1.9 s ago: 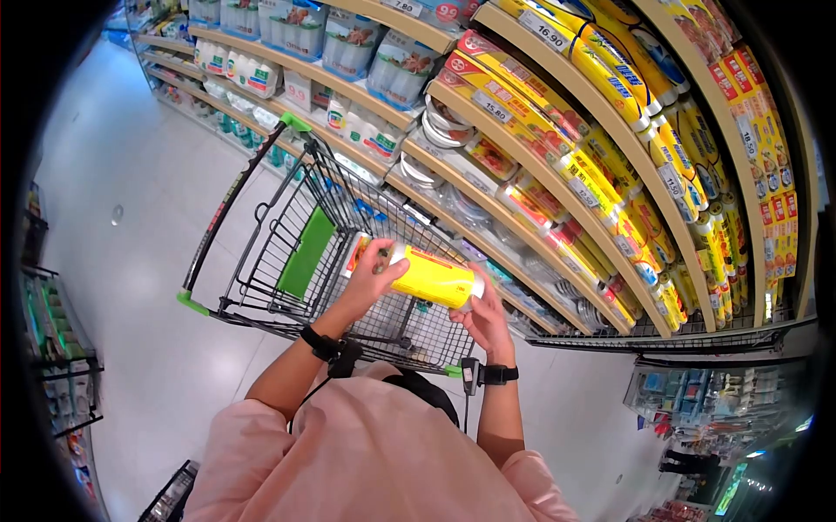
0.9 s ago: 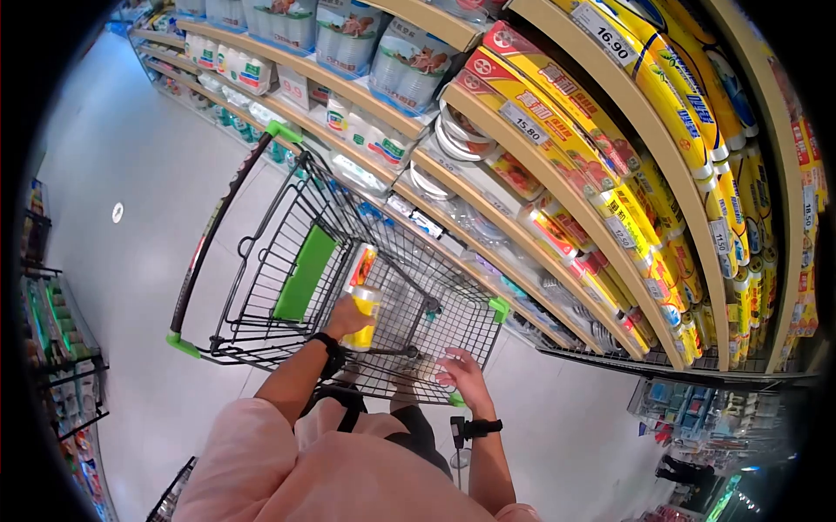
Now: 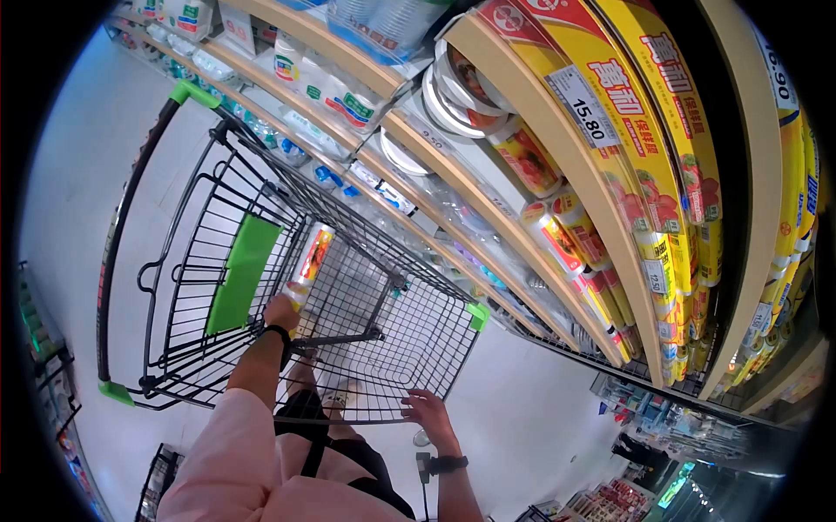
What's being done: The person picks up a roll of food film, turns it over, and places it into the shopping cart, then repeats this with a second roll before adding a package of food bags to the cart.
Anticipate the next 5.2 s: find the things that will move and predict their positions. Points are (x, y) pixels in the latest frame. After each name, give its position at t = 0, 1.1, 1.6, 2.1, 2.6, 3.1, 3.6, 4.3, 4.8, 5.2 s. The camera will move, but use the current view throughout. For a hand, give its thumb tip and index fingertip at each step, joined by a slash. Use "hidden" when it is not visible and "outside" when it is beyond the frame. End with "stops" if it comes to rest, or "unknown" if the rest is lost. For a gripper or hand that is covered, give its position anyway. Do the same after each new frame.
yellow and red roll of food film: hidden hidden hidden hidden hidden hidden (536, 150) (534, 176) stops
left hand: (296, 315)/(284, 303) (318, 344)/(318, 340) (368, 345)/(366, 340) (387, 335)/(385, 330) (380, 334)/(377, 327) (376, 330)/(374, 325) (384, 335)/(382, 327) (496, 140)/(461, 97) (533, 112)/(501, 62) (529, 109)/(493, 70)
right hand: (413, 397)/(408, 393) (415, 371)/(412, 365) (442, 344)/(438, 339) (534, 226)/(544, 207) (548, 155)/(567, 124) (542, 150)/(578, 125) (523, 176)/(569, 157) (521, 201)/(564, 175) (522, 201)/(561, 185) (522, 200)/(566, 177)

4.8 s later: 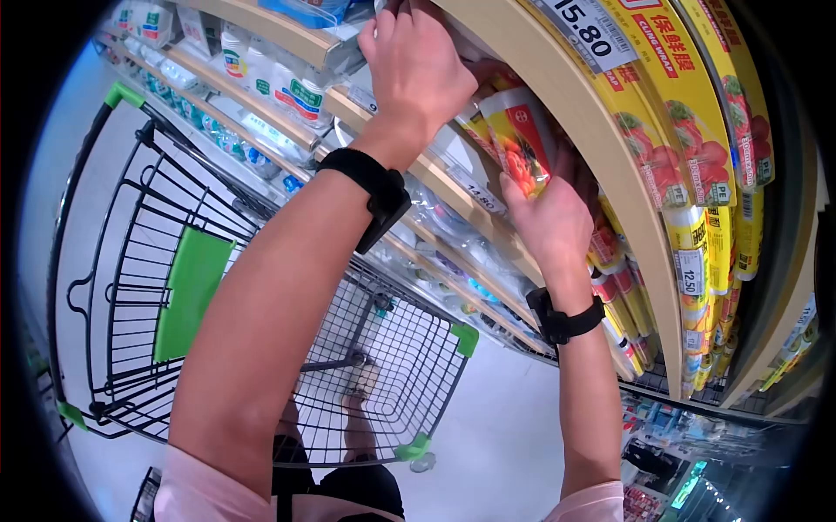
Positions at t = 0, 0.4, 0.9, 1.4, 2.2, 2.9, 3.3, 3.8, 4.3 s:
yellow and red roll of food film: (522, 144) (522, 144) (522, 144) (515, 238) (407, 514) outside outside outside outside
left hand: (504, 50)/outside (498, 45)/outside (400, 160)/(374, 103) (341, 371)/(332, 358) outside/(378, 495) outside outside outside outside
right hand: (507, 185)/(557, 163) (507, 183)/(563, 151) (505, 180)/(564, 144) (489, 275)/(534, 241) outside outside outside outside/(517, 518) outside/(384, 509)

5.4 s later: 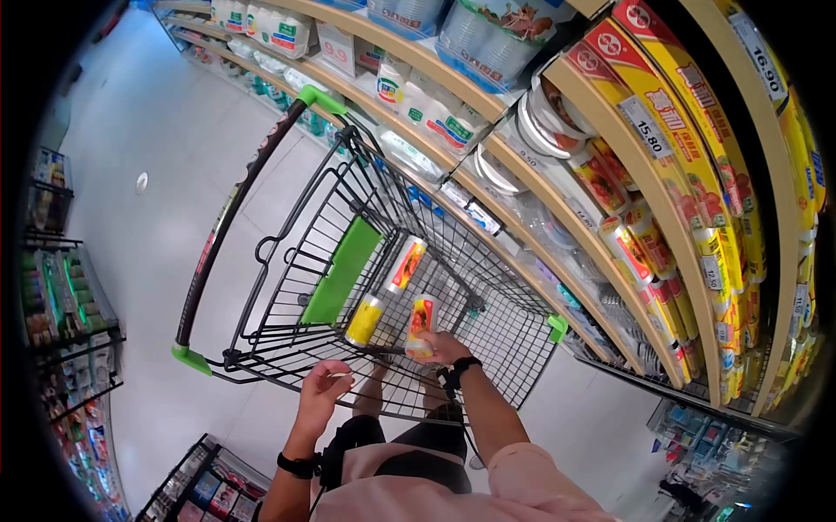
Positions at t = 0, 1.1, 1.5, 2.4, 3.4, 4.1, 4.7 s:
yellow and red roll of food film: (421, 326) (386, 330) stops
yellow and red roll of food bags: (611, 159) (611, 159) (611, 159) (617, 166) (586, 354) (587, 481) (592, 512)
left hand: (349, 380)/(346, 370) (421, 378)/(420, 370) (420, 357)/(419, 352) (415, 336)/(415, 330) (492, 362)/(495, 336) (578, 500)/(576, 477) outside/(589, 487)
right hand: (415, 339)/(416, 339) (540, 301)/(541, 293) (615, 224)/(627, 208) (608, 176)/(645, 170) (611, 375)/(617, 354) (622, 487)/(617, 457) outside/(631, 503)

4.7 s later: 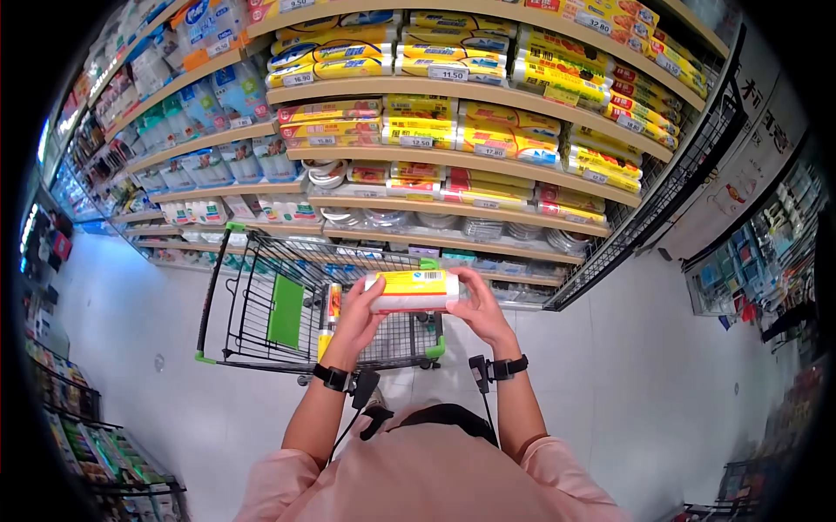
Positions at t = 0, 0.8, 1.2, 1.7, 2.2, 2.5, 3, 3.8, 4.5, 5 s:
yellow and red roll of food bags: (411, 291) (425, 303) (414, 306) (434, 294) (431, 292) (435, 291) (427, 294) (371, 278) (345, 293) (335, 323)
left hand: (380, 279)/(378, 271) (436, 326)/(404, 269) (436, 321)/(432, 280) (415, 305)/(398, 272) (399, 286)/(389, 269) (421, 299)/(397, 264) (448, 317)/(426, 267) (340, 281)/(350, 282) (342, 281)/(341, 274) (337, 310)/(330, 309)
right hand: (448, 307)/(454, 268) (465, 299)/(445, 289) (443, 327)/(443, 283) (472, 293)/(473, 278) (469, 300)/(468, 273) (460, 315)/(467, 274) (437, 319)/(446, 276) (376, 274)/(390, 248) (353, 280)/(363, 272) (369, 307)/(376, 305)

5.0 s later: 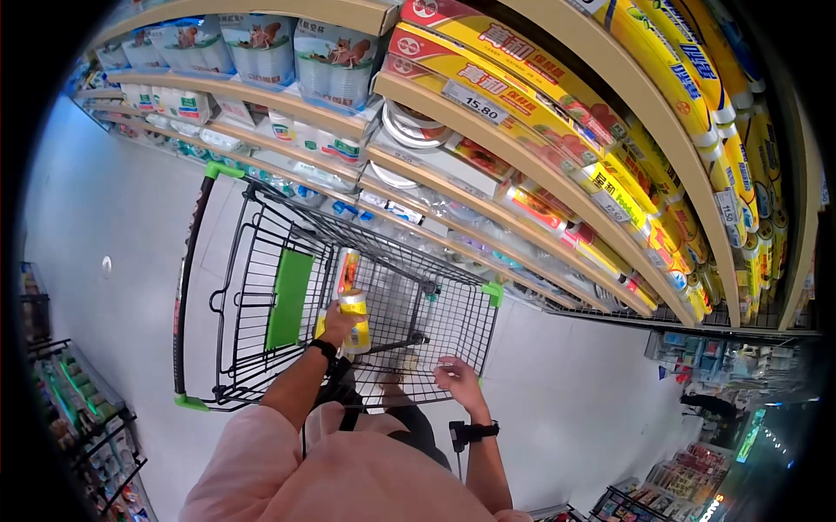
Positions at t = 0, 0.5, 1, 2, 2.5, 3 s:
yellow and red roll of food bags: (353, 322) (331, 282) (334, 279) (336, 286) stops
left hand: (364, 316)/(350, 303) (343, 285)/(325, 278) (344, 279)/(328, 271) (360, 300)/(363, 288) (380, 301)/(379, 297) (395, 329)/(393, 324)
right hand: (436, 371)/(439, 361) (428, 375)/(430, 366) (415, 380)/(417, 372) (423, 374)/(425, 370) (433, 356)/(434, 352) (463, 323)/(462, 317)

